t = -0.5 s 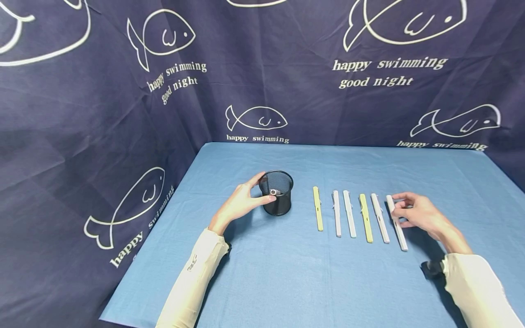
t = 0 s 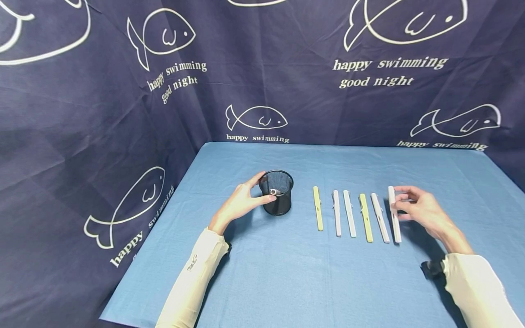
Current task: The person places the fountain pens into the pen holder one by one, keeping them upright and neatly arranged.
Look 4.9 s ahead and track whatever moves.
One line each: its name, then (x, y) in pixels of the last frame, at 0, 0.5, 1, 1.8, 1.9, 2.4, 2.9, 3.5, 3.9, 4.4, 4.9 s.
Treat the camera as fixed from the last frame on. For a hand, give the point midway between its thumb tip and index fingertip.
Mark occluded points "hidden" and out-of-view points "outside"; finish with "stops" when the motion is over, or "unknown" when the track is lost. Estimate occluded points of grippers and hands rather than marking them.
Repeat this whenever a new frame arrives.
pale pink fountain pen: (395, 215) (393, 210) (387, 205) (374, 202) (372, 202) (361, 200) (347, 198) (335, 196) (331, 194) (325, 191) (321, 188)
right hand: (397, 198) (398, 194) (394, 189) (380, 186) (378, 186) (366, 184) (353, 182) (342, 179) (338, 177) (332, 173) (328, 170)

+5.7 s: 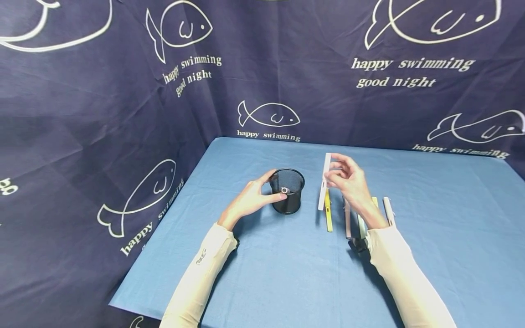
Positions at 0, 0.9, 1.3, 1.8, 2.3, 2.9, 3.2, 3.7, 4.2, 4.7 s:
pale pink fountain pen: (324, 182) (312, 175) (310, 172) (307, 170) (304, 168) (304, 165) (304, 165) (301, 167) (287, 187) (287, 187)
right hand: (333, 165) (323, 158) (321, 155) (317, 152) (315, 152) (316, 148) (316, 148) (312, 152) (314, 155) (326, 157)

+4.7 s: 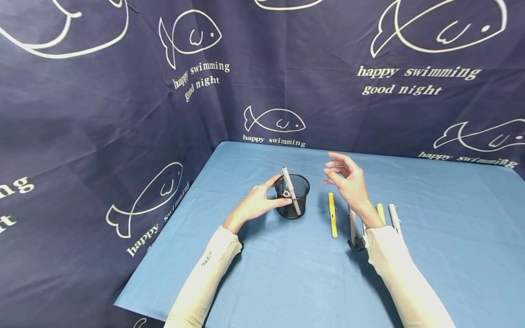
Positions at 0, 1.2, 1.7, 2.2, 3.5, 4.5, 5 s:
right hand: (331, 162) (350, 166) (361, 169) (374, 173) (395, 182) (409, 189) (413, 191)

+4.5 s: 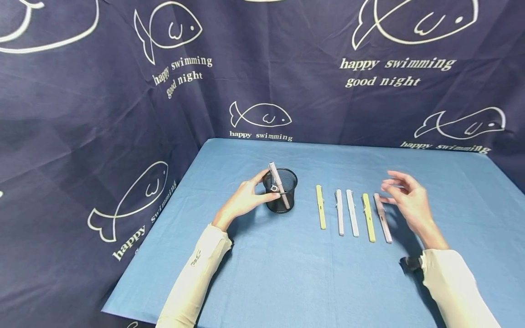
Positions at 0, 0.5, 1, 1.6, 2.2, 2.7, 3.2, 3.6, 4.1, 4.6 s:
right hand: (391, 179) (395, 181) (396, 186) (392, 191) (392, 194) (390, 197) (387, 199) (385, 201) stops

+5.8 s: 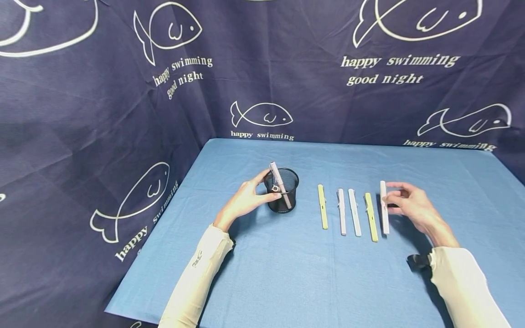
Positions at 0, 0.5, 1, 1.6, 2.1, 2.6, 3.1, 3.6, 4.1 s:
pale pink fountain pen: (385, 208) (383, 202) (381, 200) (380, 198) (377, 195) (368, 191) (359, 190) (351, 188) (345, 185)
right hand: (389, 192) (390, 186) (388, 184) (387, 181) (385, 178) (377, 174) (368, 172) (361, 169) (354, 167)

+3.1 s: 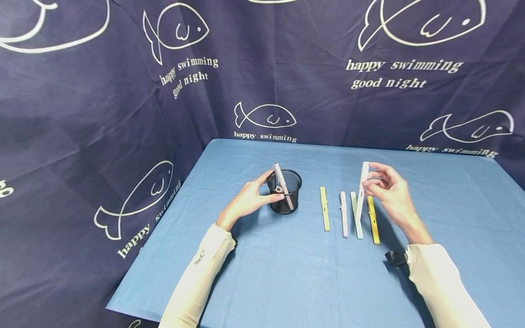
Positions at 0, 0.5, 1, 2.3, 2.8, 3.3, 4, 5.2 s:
pale pink fountain pen: (362, 191) (355, 189) (348, 187) (327, 181) (320, 178) (315, 176) (307, 170) (302, 164)
right hand: (372, 174) (364, 171) (357, 169) (337, 164) (330, 163) (325, 159) (318, 154) (313, 148)

